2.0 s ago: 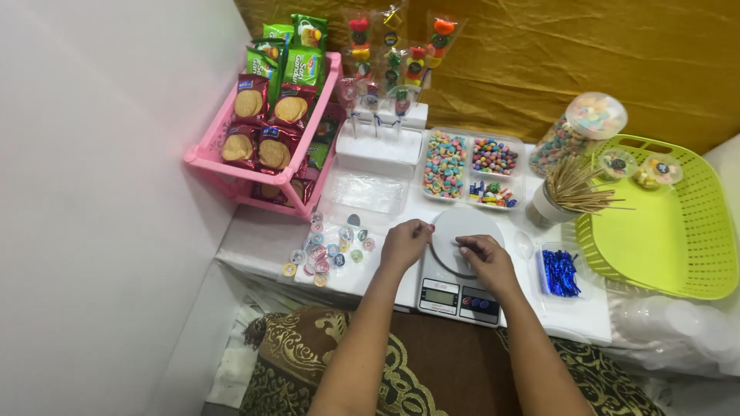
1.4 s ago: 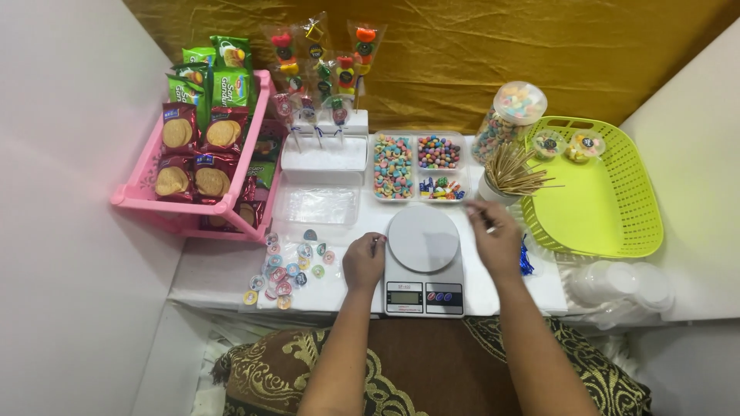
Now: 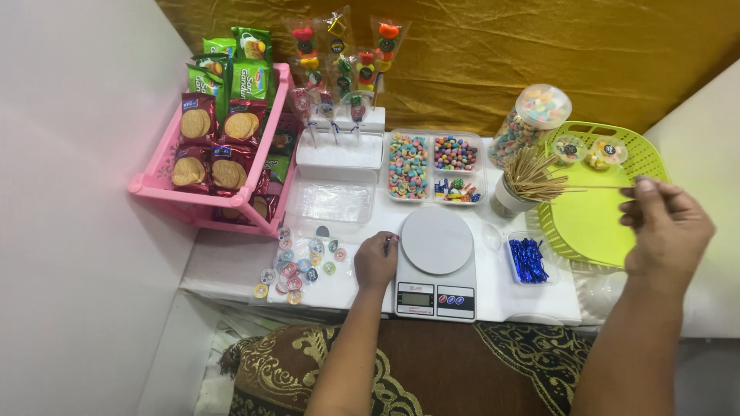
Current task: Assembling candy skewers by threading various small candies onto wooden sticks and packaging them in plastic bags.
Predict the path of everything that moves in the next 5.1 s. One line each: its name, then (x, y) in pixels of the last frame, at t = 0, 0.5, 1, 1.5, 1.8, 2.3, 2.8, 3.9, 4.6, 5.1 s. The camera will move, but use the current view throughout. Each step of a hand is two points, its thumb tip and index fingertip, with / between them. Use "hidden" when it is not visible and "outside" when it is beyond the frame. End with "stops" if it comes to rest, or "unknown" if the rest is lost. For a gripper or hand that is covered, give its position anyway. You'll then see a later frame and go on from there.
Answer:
wooden skewer stick: (597, 187) (445, 245) stops
left hand: (393, 238)/(394, 242) (393, 237)/(392, 239) (394, 237)/(392, 239) (393, 236)/(392, 233) (404, 212)/(403, 211) (458, 194)/(461, 187) (447, 185)/(446, 185) (419, 236)/(418, 223) (404, 240)/(409, 228) (406, 241)/(410, 231)
right hand: (640, 181)/(642, 183) (485, 244)/(481, 241) (490, 248)/(487, 241) (475, 255)/(479, 234) (458, 260)/(462, 237) (457, 261)/(465, 231) (458, 261)/(465, 231) (466, 252)/(463, 242) (476, 250)/(474, 248) (476, 247)/(472, 246)

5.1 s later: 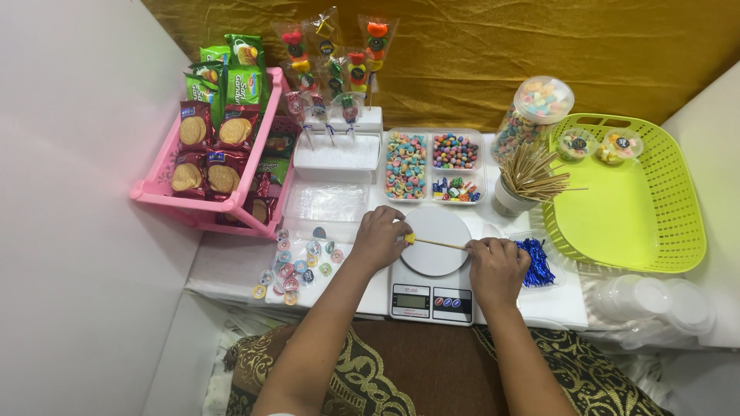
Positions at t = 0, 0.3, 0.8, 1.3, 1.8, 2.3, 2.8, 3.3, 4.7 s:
yellow square candy: (409, 238) (411, 238) (421, 244) stops
left hand: (403, 243)/(407, 232) (404, 243)/(410, 233) (417, 249)/(420, 238) (379, 250)/(383, 229) (384, 272)/(379, 235) (381, 279)/(380, 241) (406, 239)/(396, 237) (448, 186)/(440, 183) (407, 235)/(416, 220)

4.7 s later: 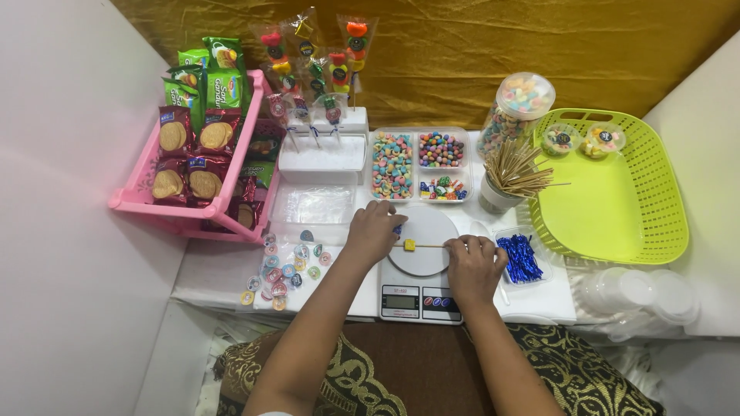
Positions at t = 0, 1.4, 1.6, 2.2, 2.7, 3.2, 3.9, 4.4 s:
left hand: (393, 235)/(401, 220) (391, 240)/(394, 230) (393, 240)/(395, 230) (403, 244)/(405, 234) (398, 247)/(401, 224) (429, 187)/(437, 180) (444, 184)/(445, 184) (451, 193)/(451, 188)

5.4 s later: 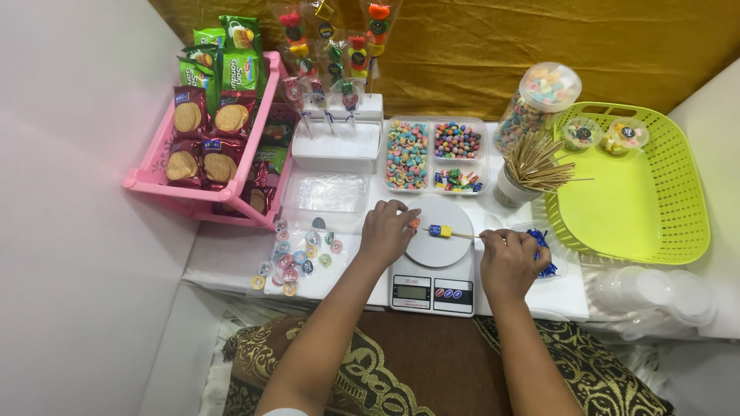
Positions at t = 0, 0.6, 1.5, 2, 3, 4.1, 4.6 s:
left hand: (410, 230)/(415, 213) (411, 229)/(415, 220) (412, 234)/(417, 224) (413, 237)/(416, 215) (407, 253)/(397, 229) (407, 247)/(400, 228) (404, 248)/(395, 227)
right hand: (491, 237)/(487, 239) (482, 236)/(479, 237) (476, 236)/(471, 235) (476, 237)/(470, 235) (442, 290)/(469, 256) (468, 254)/(491, 231) (466, 256)/(498, 232)

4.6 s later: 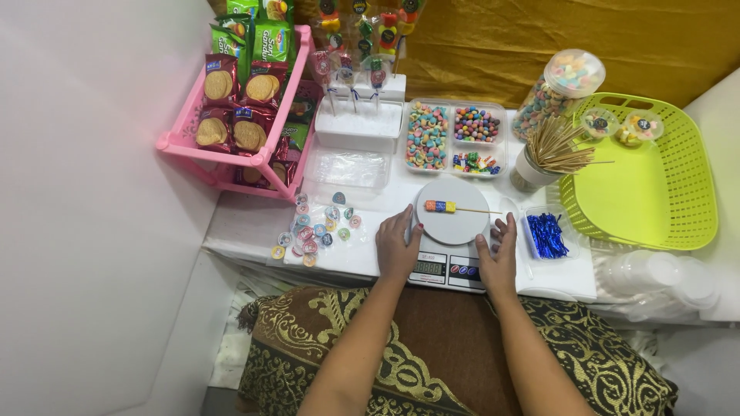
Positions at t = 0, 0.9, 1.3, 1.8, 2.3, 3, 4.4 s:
clear plastic bag: hidden (357, 169) (364, 158) (446, 211) (450, 209) (456, 215) (447, 214)
left hand: (419, 225)/(411, 206) (354, 170)/(351, 163) (362, 141)/(362, 135) (439, 196)/(435, 191) (429, 193)/(422, 180) (435, 213)/(433, 219) (402, 194)/(398, 204)
right hand: (479, 236)/(511, 214) (484, 239)/(502, 216) (489, 238)/(507, 218) (456, 193)/(461, 190) (474, 202)/(476, 199) (486, 206)/(480, 200) (492, 225)/(489, 224)

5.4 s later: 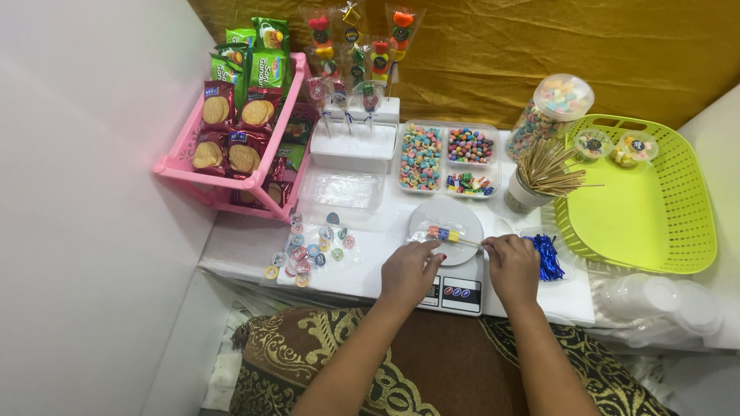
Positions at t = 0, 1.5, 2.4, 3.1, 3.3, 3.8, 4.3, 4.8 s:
wooden skewer stick: (465, 240) (448, 237) (445, 239) (444, 239) (439, 239) (452, 240) stops
yellow square candy: (453, 236) (437, 233) (432, 235) (431, 233) (429, 235) hidden hidden hidden
blue wrapped candy: (443, 233) (428, 231) (422, 233) (422, 231) (418, 233) hidden hidden hidden
orange wrapped candy: (434, 231) (417, 228) (413, 230) (412, 229) (409, 230) hidden hidden hidden
left hand: (441, 256)/(439, 245) (486, 295)/(482, 252) (482, 299)/(484, 249) (482, 299)/(482, 247) (476, 270)/(476, 232) (435, 239)/(438, 231) stops
right hand: (488, 246)/(485, 246) (490, 252)/(486, 247) (486, 250)/(480, 249) (484, 251)/(480, 249) (480, 251)/(478, 245) (467, 250)/(466, 242) (473, 250)/(470, 242) (454, 243)/(452, 230)

